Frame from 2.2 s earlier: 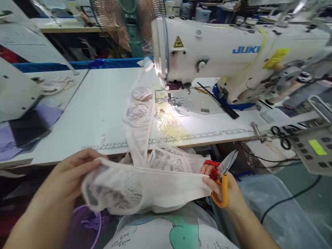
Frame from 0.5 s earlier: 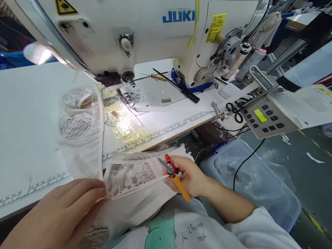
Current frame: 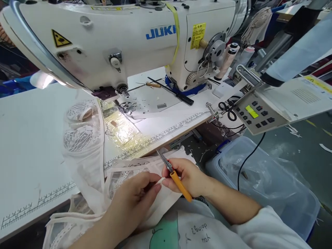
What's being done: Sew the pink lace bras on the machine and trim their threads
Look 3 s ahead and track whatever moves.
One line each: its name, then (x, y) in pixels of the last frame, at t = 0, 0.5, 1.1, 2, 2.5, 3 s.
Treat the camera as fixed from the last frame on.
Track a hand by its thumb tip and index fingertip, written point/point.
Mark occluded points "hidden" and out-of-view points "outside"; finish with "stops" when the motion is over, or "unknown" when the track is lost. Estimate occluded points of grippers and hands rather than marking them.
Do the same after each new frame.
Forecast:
orange and red scissors: (173, 174) (174, 174) (172, 176) (168, 181) hidden (229, 168)
pink lace bra: (145, 211) (143, 205) (139, 206) outside outside outside
left hand: (157, 184)/(160, 189) (144, 179)/(148, 183) (141, 178)/(143, 182) (132, 221)/(129, 199) outside outside
right hand: (156, 191)/(168, 181) (167, 194)/(178, 173) (163, 197)/(179, 179) (174, 176)/(177, 184) unknown

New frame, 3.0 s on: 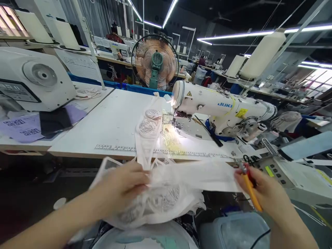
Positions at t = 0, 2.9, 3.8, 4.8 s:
orange and red scissors: (248, 182) (155, 146) (143, 144) (162, 144)
pink lace bra: (161, 187) (126, 173) (139, 168) (139, 168)
left hand: (140, 186)/(144, 185) (111, 167)/(97, 182) (146, 156)/(145, 157) (141, 152)/(135, 159)
right hand: (233, 176)/(238, 181) (158, 154)/(162, 150) (150, 153)/(156, 147) (151, 157)/(156, 152)

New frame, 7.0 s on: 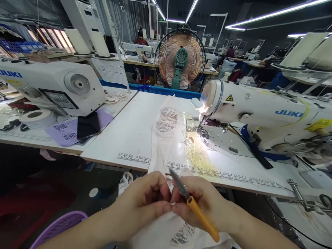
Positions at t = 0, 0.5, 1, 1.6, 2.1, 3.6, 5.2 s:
orange and red scissors: (190, 201) (195, 204) (199, 206) (212, 211) (236, 178) (219, 194) (262, 216)
pink lace bra: (161, 227) (172, 217) (180, 231) (167, 217) (205, 225) (189, 208) (152, 234)
left hand: (172, 205)/(168, 201) (154, 196)/(156, 199) (177, 201)/(178, 208) (169, 177)/(170, 158) (210, 187)/(218, 158) (203, 175)/(196, 179) (119, 168)/(121, 170)

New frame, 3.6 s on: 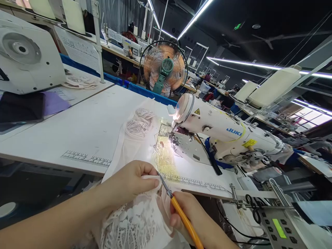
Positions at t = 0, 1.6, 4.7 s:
orange and red scissors: (174, 201) (207, 219) (156, 180)
pink lace bra: (140, 220) outside hidden
left hand: (162, 181)/(155, 186) (53, 172)/(56, 176) (139, 182)/(144, 175)
right hand: (166, 222)/(176, 218) (198, 218)/(202, 224) (160, 191)/(167, 190)

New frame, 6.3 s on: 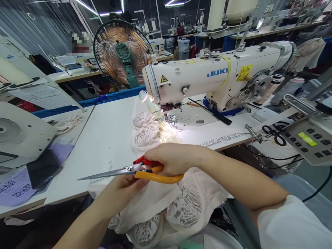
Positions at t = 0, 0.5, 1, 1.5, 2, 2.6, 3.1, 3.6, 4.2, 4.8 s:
orange and red scissors: (138, 171) (152, 182) (165, 192) (166, 191) (166, 185) (181, 170) (166, 184) (170, 180) (177, 146) (185, 154)
pink lace bra: (145, 203) (133, 206) (134, 209) (135, 207) (136, 206) (150, 201) (138, 217) (129, 208) (150, 210) (159, 201)
left hand: (152, 181)/(151, 184) (139, 177)/(139, 180) (139, 176)/(136, 188) (139, 175)/(138, 185) (139, 176)/(140, 183) (142, 188)/(148, 186) (143, 189)/(146, 193) (104, 183)/(115, 179) (150, 166)/(147, 140) (160, 163)/(168, 171)

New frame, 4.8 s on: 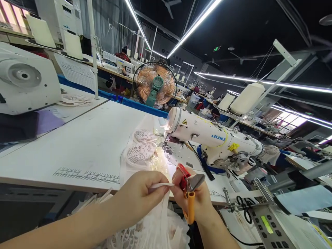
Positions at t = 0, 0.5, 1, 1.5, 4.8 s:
orange and red scissors: (189, 188) (186, 184) (181, 183) (171, 196) outside
pink lace bra: (150, 225) (149, 226) (142, 219) (137, 215) outside
left hand: (166, 186)/(166, 197) (164, 185)/(163, 200) (167, 182)/(160, 194) (162, 177)/(152, 187) unknown
right hand: (170, 188)/(176, 192) (168, 187)/(173, 191) (171, 193)/(167, 190) (171, 220)/(166, 213) outside

